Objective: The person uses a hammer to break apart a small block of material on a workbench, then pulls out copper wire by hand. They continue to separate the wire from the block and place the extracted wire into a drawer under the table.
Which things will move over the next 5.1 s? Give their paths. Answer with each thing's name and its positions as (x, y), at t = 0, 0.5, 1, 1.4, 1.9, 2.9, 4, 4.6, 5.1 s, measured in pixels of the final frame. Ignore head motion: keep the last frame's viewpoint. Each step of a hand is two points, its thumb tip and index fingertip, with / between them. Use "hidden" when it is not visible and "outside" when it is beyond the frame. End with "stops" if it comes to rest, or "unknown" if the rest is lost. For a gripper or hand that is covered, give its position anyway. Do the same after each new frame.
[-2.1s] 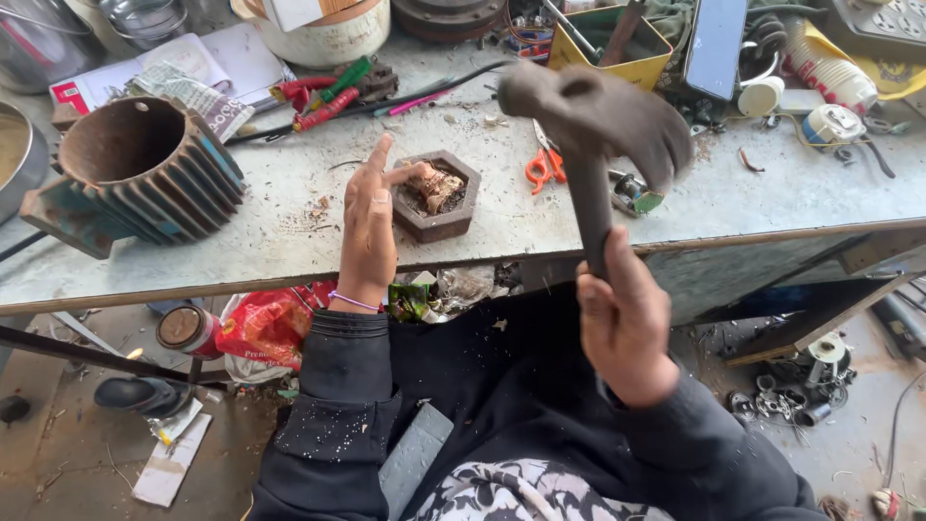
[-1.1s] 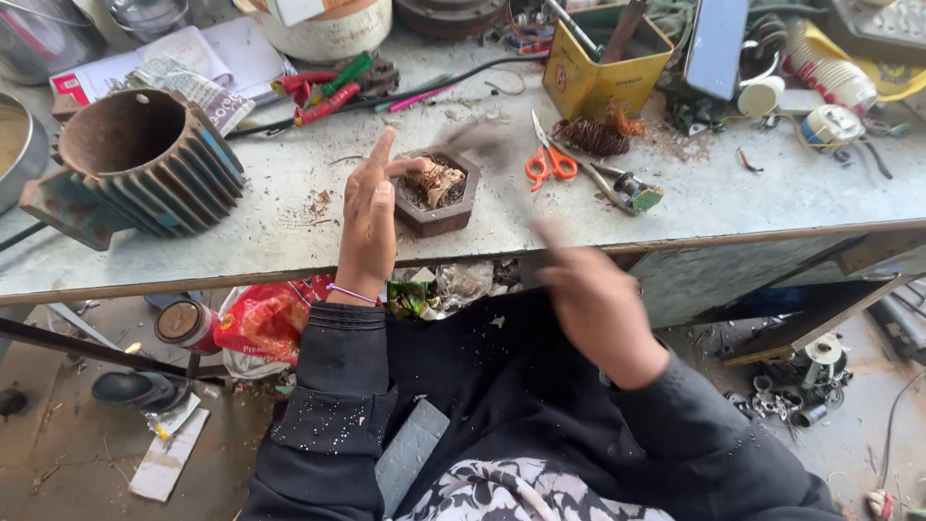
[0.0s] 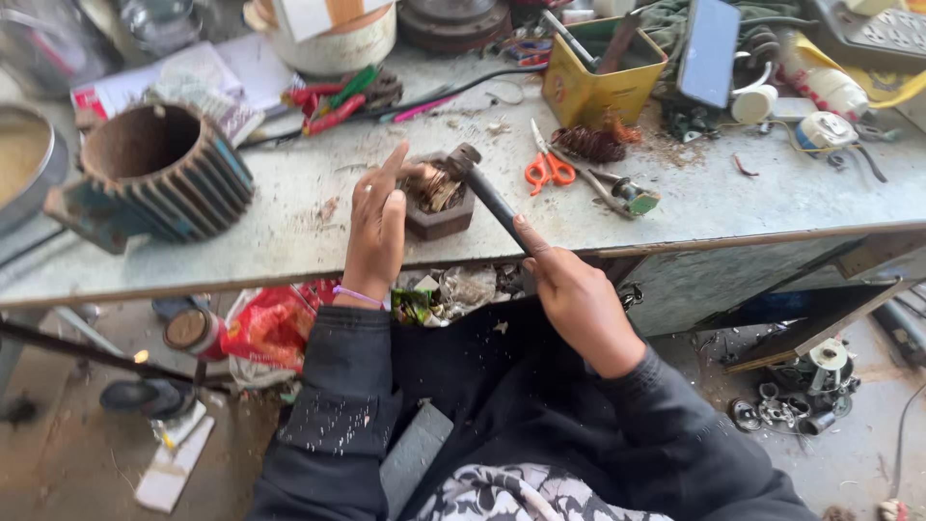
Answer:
metal hammer: (501, 207) (520, 200) (490, 204) (498, 205) (521, 193) (516, 215) stops
small block of copper wire windings: (431, 185) (432, 186) (421, 186) (425, 181) (419, 190) (477, 365) (430, 429) (359, 469) (353, 479)
left hand: (394, 201)/(403, 147) (397, 203)/(405, 150) (404, 199)/(401, 158) (406, 185)/(393, 149) (419, 200)/(395, 178) (479, 390)/(428, 347) (429, 442)/(423, 404) (388, 481)/(347, 443) (390, 493)/(341, 454)
right hand: (532, 268)/(522, 218) (545, 257)/(540, 212) (528, 269)/(511, 216) (524, 266)/(520, 216) (541, 231)/(537, 194) (500, 394)/(516, 365) (467, 444)/(453, 417) (401, 469)/(381, 434) (388, 467)/(369, 442)

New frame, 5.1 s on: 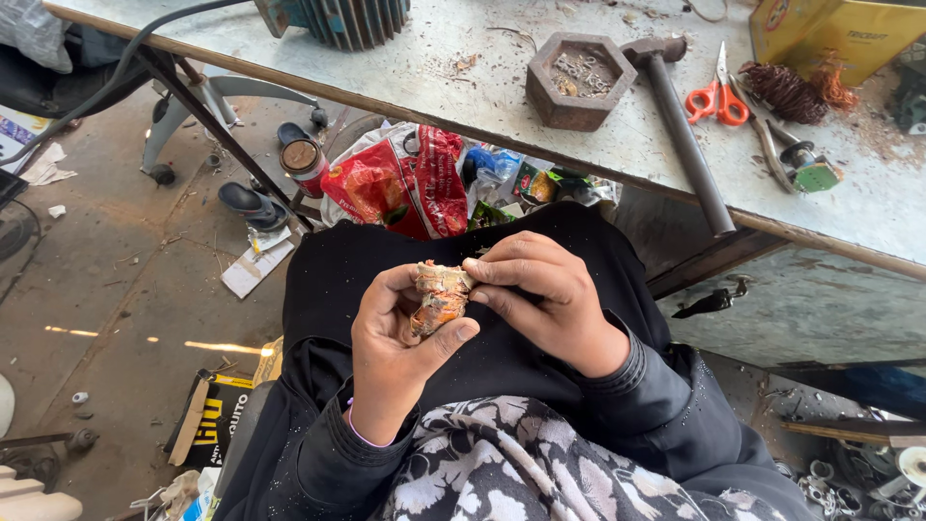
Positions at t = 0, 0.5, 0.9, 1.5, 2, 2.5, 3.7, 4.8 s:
small block of copper wire windings: (440, 295) (438, 295) (444, 291) (448, 289) (482, 297) (520, 293) (541, 287) (539, 299)
left hand: (466, 324)/(435, 272) (468, 324)/(431, 274) (466, 317)/(441, 269) (465, 312)/(440, 266) (496, 321)/(478, 274) (532, 319)/(520, 275) (530, 305)/(539, 275) (531, 320)/(526, 285)
right hand: (474, 300)/(470, 266) (467, 282)/(466, 259) (478, 281)/(478, 261) (494, 280)/(491, 257) (524, 268)/(528, 262) (569, 280)/(575, 275) (573, 318)/(574, 278) (561, 310)/(583, 295)

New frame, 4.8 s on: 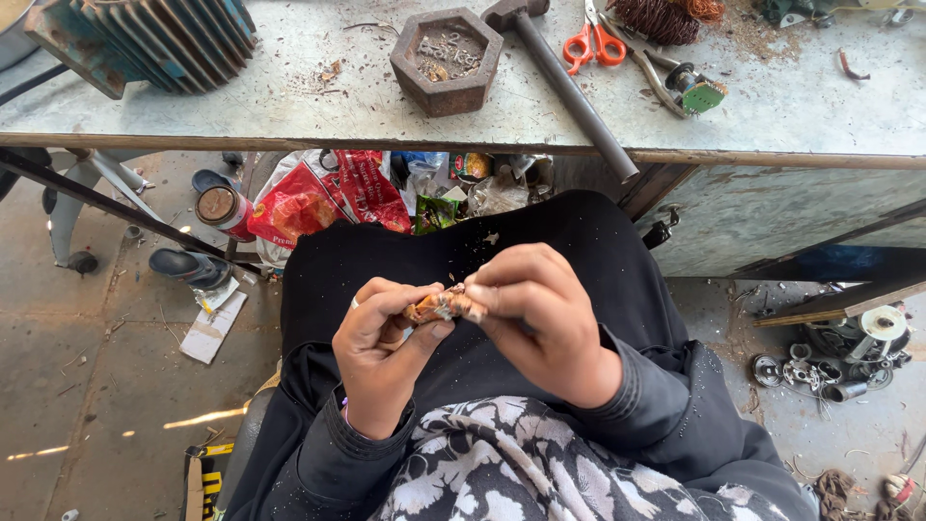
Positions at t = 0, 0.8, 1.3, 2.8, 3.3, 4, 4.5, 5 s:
small block of copper wire windings: (446, 305) (447, 300) (444, 306) (454, 283) (444, 285) (440, 312) (440, 314) (446, 298)
left hand: (449, 325)/(434, 293) (443, 313)/(432, 282) (429, 313)/(439, 298) (421, 306)/(409, 246) (426, 295)/(429, 270) (416, 300)/(433, 291) (408, 291)/(439, 287) (433, 308)/(433, 290)
right hand: (467, 311)/(478, 293) (451, 323)/(450, 276) (467, 318)/(455, 287) (459, 314)/(456, 250) (460, 307)/(448, 258) (470, 320)/(449, 300) (469, 319)/(449, 302) (466, 312)/(458, 287)

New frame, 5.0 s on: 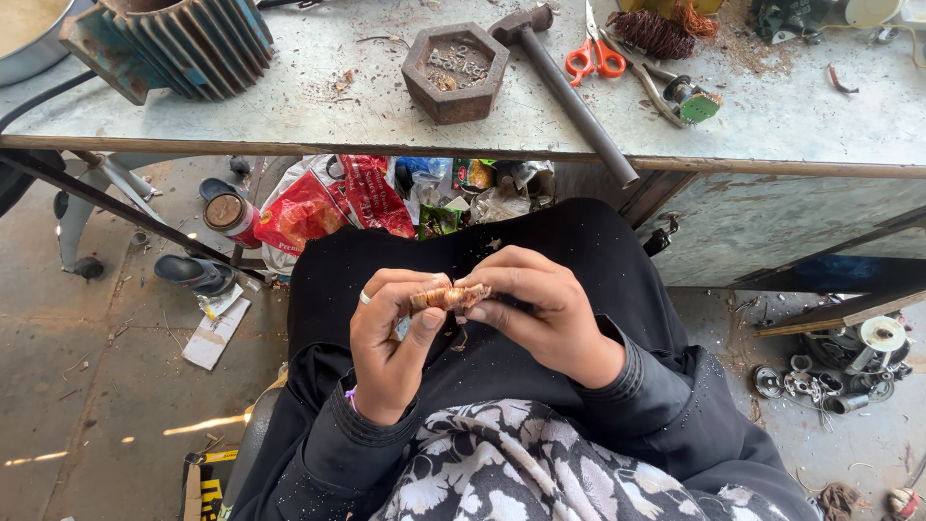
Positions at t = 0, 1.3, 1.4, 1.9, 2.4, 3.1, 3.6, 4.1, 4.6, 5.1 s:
small block of copper wire windings: (451, 298) (451, 279) (451, 281) (446, 301) (444, 314) (452, 273) (447, 286) (436, 301) (433, 317) (433, 330)
left hand: (439, 308)/(438, 291) (434, 303)/(436, 277) (437, 306)/(437, 281) (412, 301)/(436, 306) (410, 282)/(451, 306) (473, 314)/(429, 247) (448, 304)/(425, 260) (416, 299)/(429, 278) (403, 299)/(446, 309) (407, 293)/(446, 321)
right hand: (471, 312)/(464, 287) (473, 301)/(468, 265) (468, 304)/(469, 265) (463, 322)/(458, 276) (464, 346)/(445, 306) (482, 285)/(480, 255) (472, 302)/(462, 274) (457, 324)/(448, 286) (452, 348)/(438, 299) (450, 359)/(433, 309)

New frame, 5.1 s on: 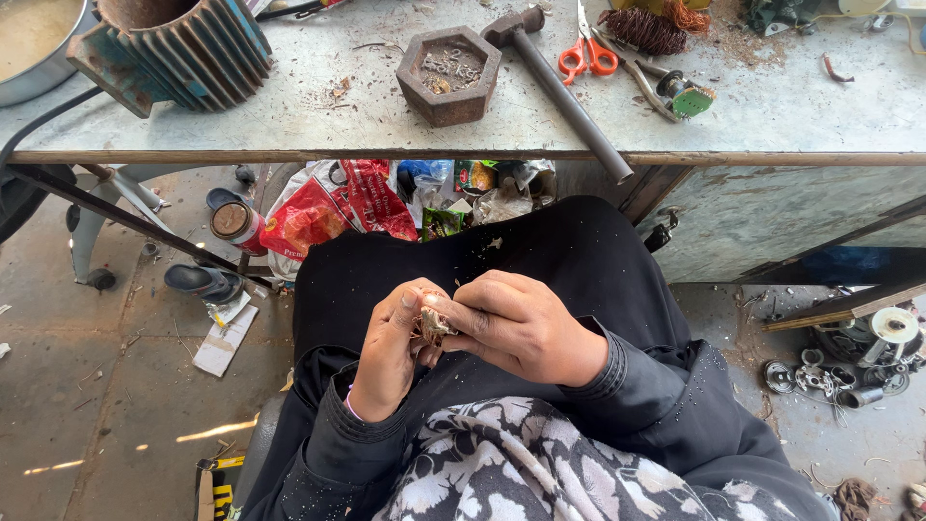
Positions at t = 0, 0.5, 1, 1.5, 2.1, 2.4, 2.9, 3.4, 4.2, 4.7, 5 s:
small block of copper wire windings: (431, 324) (428, 331) (433, 281) (442, 274) (445, 275) (448, 282) (439, 284) (423, 302) hidden hidden hidden
left hand: (405, 289)/(445, 316) (415, 290)/(444, 323) (389, 281)/(436, 266) (412, 288)/(423, 248) (431, 301)/(409, 254) (447, 307)/(421, 267) (386, 261)/(441, 240) (379, 262)/(424, 235) unknown
right hand: (449, 352)/(429, 303) (457, 361)/(420, 318) (462, 290)/(447, 257) (467, 283)/(451, 248) (475, 259)/(452, 221) (445, 307)/(426, 241) (444, 293)/(422, 253) (598, 210)/(589, 178) (652, 230)/(665, 235) (647, 233)/(646, 235) (656, 259)/(660, 261)

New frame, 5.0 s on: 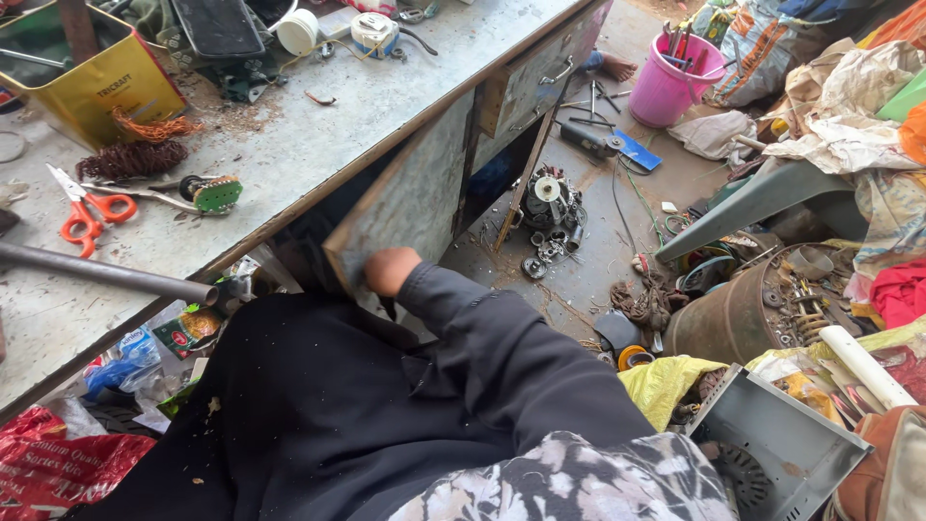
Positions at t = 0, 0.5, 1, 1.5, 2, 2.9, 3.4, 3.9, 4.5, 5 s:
small block of copper wire windings: hidden (146, 517) (218, 459) (271, 430) (231, 439) (234, 428) (235, 427) (249, 419) stops
grey laminated wooden cabinet door: (409, 203) (451, 199) (483, 215) (496, 211) stops
right hand: (372, 280)/(378, 278) (455, 310)/(455, 295) (535, 284)/(532, 271) (379, 386)/(361, 347) (242, 473)/(212, 416) (243, 461)/(217, 370) (368, 278)/(427, 187) (532, 203)/(572, 141) (279, 430)/(241, 373) (261, 438)/(233, 384)

